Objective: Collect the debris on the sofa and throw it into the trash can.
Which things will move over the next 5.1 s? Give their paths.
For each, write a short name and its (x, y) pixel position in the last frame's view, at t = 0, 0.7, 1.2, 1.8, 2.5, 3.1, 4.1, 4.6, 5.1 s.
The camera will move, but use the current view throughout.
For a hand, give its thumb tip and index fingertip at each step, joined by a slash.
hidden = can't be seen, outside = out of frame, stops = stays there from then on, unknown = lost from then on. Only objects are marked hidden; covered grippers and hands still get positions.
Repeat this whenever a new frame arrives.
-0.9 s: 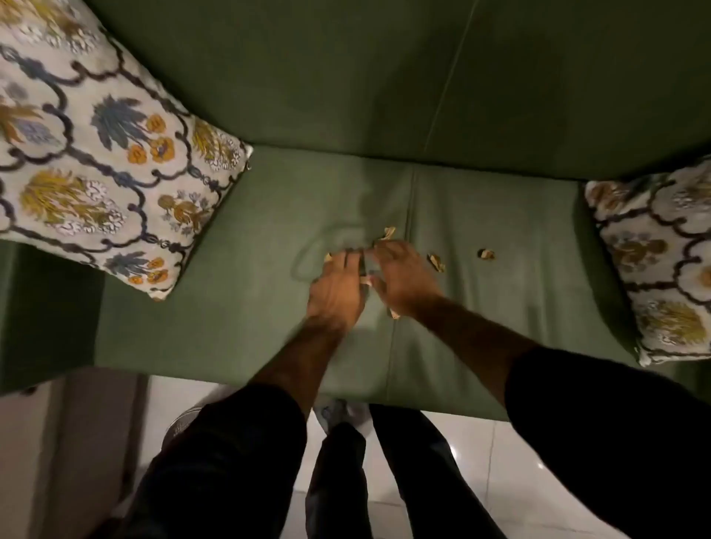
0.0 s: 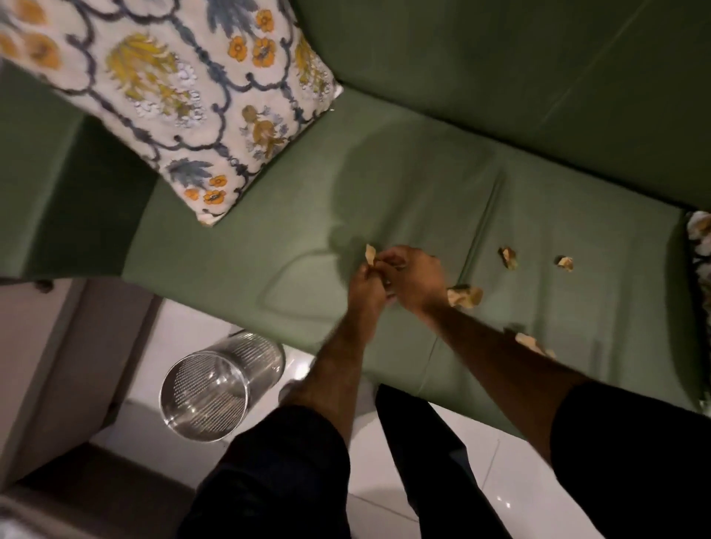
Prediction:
brown paper scrap: (371, 255) (182, 404) hidden hidden hidden hidden hidden hidden hidden
brown paper scrap: (508, 258) (508, 258) (508, 258) (365, 321) (207, 391) hidden hidden hidden hidden
small brown paper scrap: (564, 263) (564, 263) (564, 263) (564, 263) (564, 263) (564, 263) (319, 352) (201, 395) hidden
long brown paper scrap: (531, 343) (531, 343) (531, 343) (531, 343) (531, 343) (531, 343) (242, 404) (149, 424) hidden
left hand: (380, 270)/(389, 259) (195, 418)/(184, 401) (400, 336)/(411, 324) (456, 302)/(453, 288) (187, 426)/(166, 408) (466, 326)/(474, 313) (363, 353)/(362, 350) (193, 407)/(192, 399) (192, 290)/(184, 276)
right hand: (376, 263)/(375, 261) (197, 402)/(212, 375) (449, 317)/(435, 303) (482, 275)/(472, 268) (192, 398)/(202, 387) (513, 290)/(512, 273) (372, 354)/(367, 347) (207, 410)/(208, 400) (247, 280)/(245, 269)

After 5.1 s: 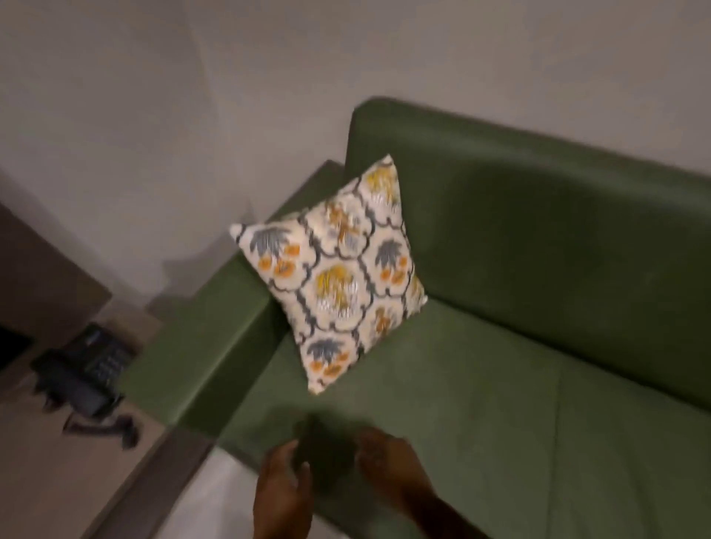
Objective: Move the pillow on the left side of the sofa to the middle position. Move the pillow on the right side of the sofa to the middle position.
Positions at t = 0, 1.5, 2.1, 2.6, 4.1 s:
floral patterned pillow: (336, 278) (485, 286) (478, 291) stops
left hand: (309, 461)/(297, 446) (445, 263)/(415, 250) (491, 275)/(478, 271) outside (707, 377)/(625, 347)
right hand: (358, 456)/(351, 444) (504, 331)/(539, 321) (586, 384)/(630, 369) outside outside

